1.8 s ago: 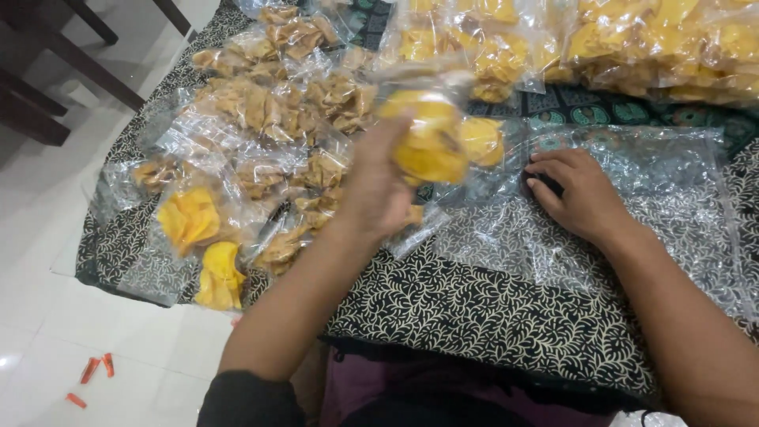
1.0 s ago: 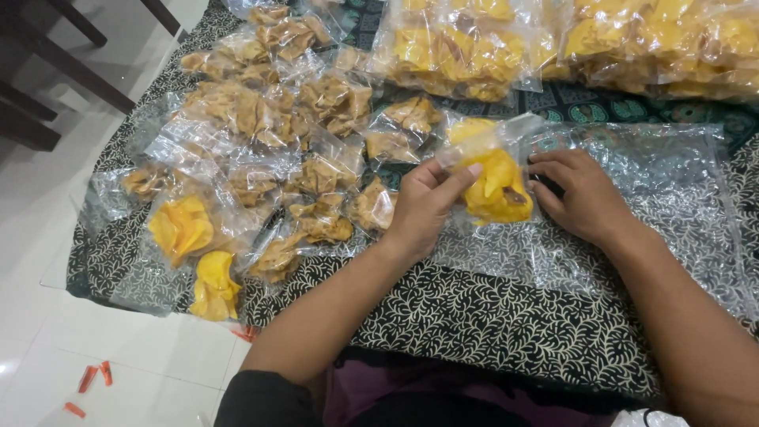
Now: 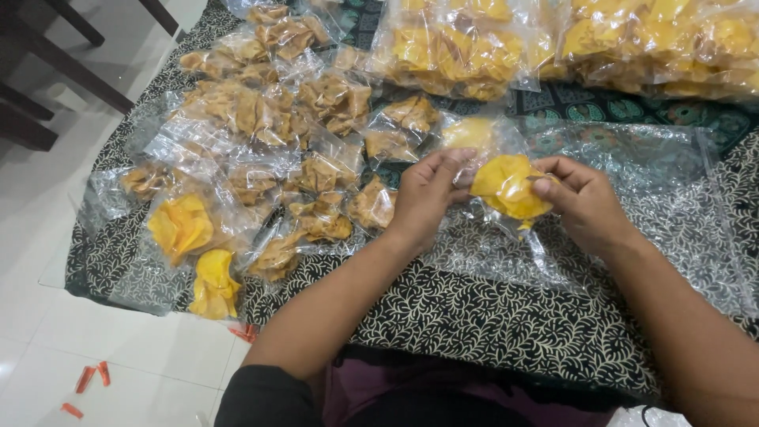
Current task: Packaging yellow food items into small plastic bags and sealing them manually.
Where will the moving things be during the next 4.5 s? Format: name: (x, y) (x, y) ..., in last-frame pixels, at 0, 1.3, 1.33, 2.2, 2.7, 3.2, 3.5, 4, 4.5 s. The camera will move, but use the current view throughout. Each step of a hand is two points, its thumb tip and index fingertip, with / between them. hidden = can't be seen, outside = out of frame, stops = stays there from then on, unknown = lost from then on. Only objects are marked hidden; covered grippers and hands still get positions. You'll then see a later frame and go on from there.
small packet of yellow chips with a brown spot: (510, 184) (514, 180) (514, 180) (508, 196) (518, 193) (524, 192) (521, 179) (510, 164) (501, 166)
left hand: (465, 157)/(474, 155) (477, 173)/(478, 169) (477, 173)/(478, 169) (490, 181)/(491, 175) (497, 192)/(499, 175) (492, 193)/(502, 180) (495, 193)/(499, 180) (493, 186)/(495, 165) (495, 183)/(489, 160)

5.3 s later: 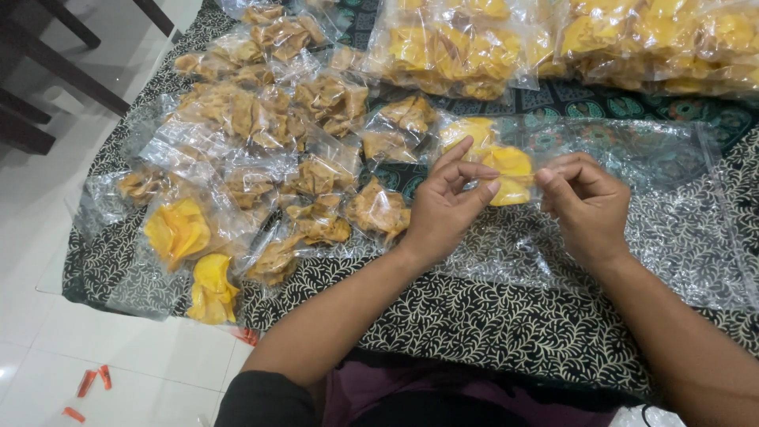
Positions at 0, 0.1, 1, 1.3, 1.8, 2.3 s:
small packet of yellow chips with a brown spot: (506, 176) (506, 176) (504, 179) (501, 181) (499, 186) (489, 188)
left hand: (493, 186)/(493, 179) (493, 186)/(493, 178) (492, 186)/(479, 150) (485, 188)/(478, 151) (482, 180)/(475, 154) (466, 167)/(466, 155)
right hand: (541, 172)/(545, 191) (542, 170)/(546, 191) (533, 177)/(542, 192) (530, 178)/(543, 186) (531, 180)/(545, 167) (533, 190)/(520, 173)

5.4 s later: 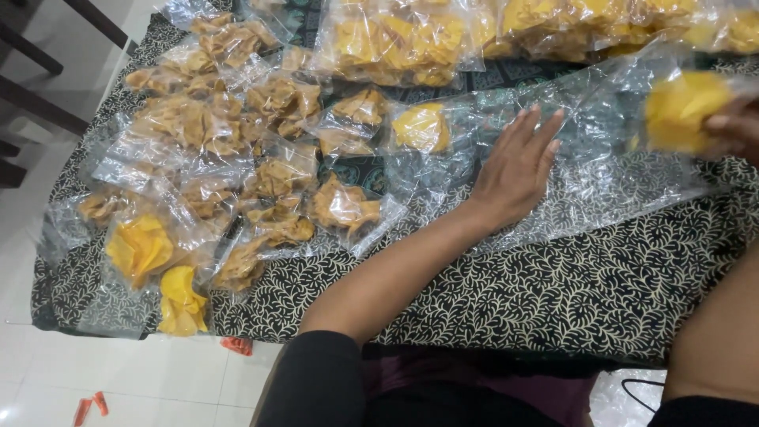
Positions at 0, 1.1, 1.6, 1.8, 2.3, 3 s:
small packet of yellow chips with a brown spot: (685, 113) (492, 194) (427, 196) (421, 193) (428, 185) hidden
large clear plastic bag: (557, 160) (544, 176) (544, 186) (545, 189) (553, 193) (554, 192)
left hand: (557, 144)/(561, 110) (556, 254)/(540, 268) (553, 277)/(542, 287) (547, 270)/(538, 278) (424, 202)/(424, 176) (428, 203)/(428, 179)
right hand: (699, 127)/(713, 113) (523, 198)/(506, 178) (451, 195)/(452, 196) (444, 195)/(450, 194) (442, 186)/(453, 173) (446, 176)/(449, 175)

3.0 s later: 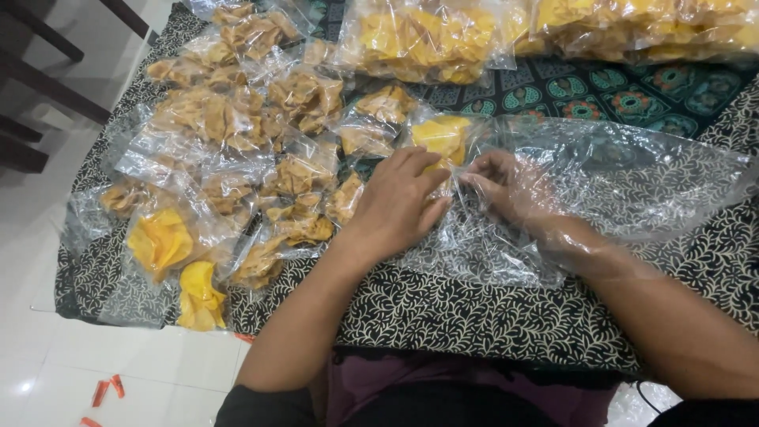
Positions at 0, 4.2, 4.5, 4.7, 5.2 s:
small packet of bright yellow chips: (202, 297) (203, 286) (169, 280) (190, 250) (401, 160)
small packet of orange-yellow chips: (160, 241) (139, 257) (126, 278) (141, 296) (141, 296)
left hand: (446, 202)/(447, 177) (233, 284)/(187, 260) (190, 281)/(155, 258) (150, 249)/(171, 213) (388, 147)/(401, 132)
right hand: (464, 175)/(467, 173) outside unknown

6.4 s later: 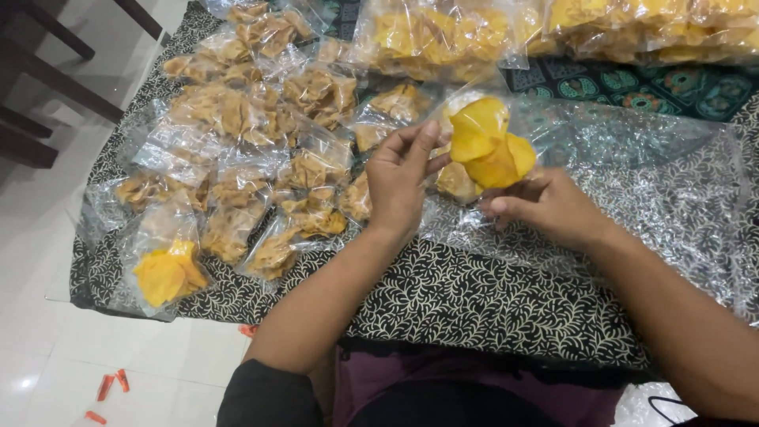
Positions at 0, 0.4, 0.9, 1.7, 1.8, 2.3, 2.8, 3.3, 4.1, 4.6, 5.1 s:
small packet of bright yellow chips: (489, 142) (490, 141) (485, 165) (454, 160) (452, 161) (481, 208) (493, 200) (498, 203) (506, 161) (497, 150) (489, 157)
left hand: (434, 126)/(438, 127) (424, 121)/(431, 131) (437, 127)/(432, 122) (409, 110)/(406, 113) (410, 108)/(408, 112) (483, 158)/(476, 151) (499, 168)/(494, 163) (505, 179)/(507, 176) (493, 170)/(493, 155) (481, 162)/(481, 151) (477, 157)/(471, 153)
right hand: (486, 204)/(486, 200) (486, 211)/(487, 215) (477, 223)/(481, 220) (510, 174)/(497, 194) (503, 178)/(494, 201) (515, 173)/(504, 166) (521, 165)/(514, 160) (524, 174)/(516, 165) (531, 169)/(534, 158) (518, 166)/(520, 158) (514, 160)/(512, 165)

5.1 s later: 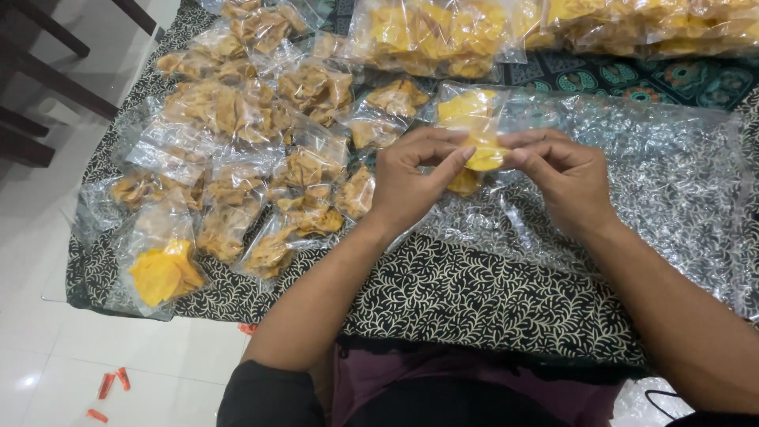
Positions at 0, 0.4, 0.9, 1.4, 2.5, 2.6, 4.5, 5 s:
small packet of bright yellow chips: (485, 152) (482, 157) (479, 159) (475, 157) (506, 129) (521, 125) hidden (666, 197)
left hand: (473, 152)/(467, 148) (470, 150)/(463, 148) (462, 152)/(457, 149) (446, 154)/(446, 139) (457, 138)/(445, 116) (463, 139)/(442, 97) (466, 205)/(466, 169) (548, 265)/(548, 250)
right hand: (510, 155)/(508, 160) (505, 154)/(510, 160) (498, 155)/(508, 150) (506, 158)/(514, 121) (519, 142)/(528, 124) (531, 138)/(532, 126) unknown

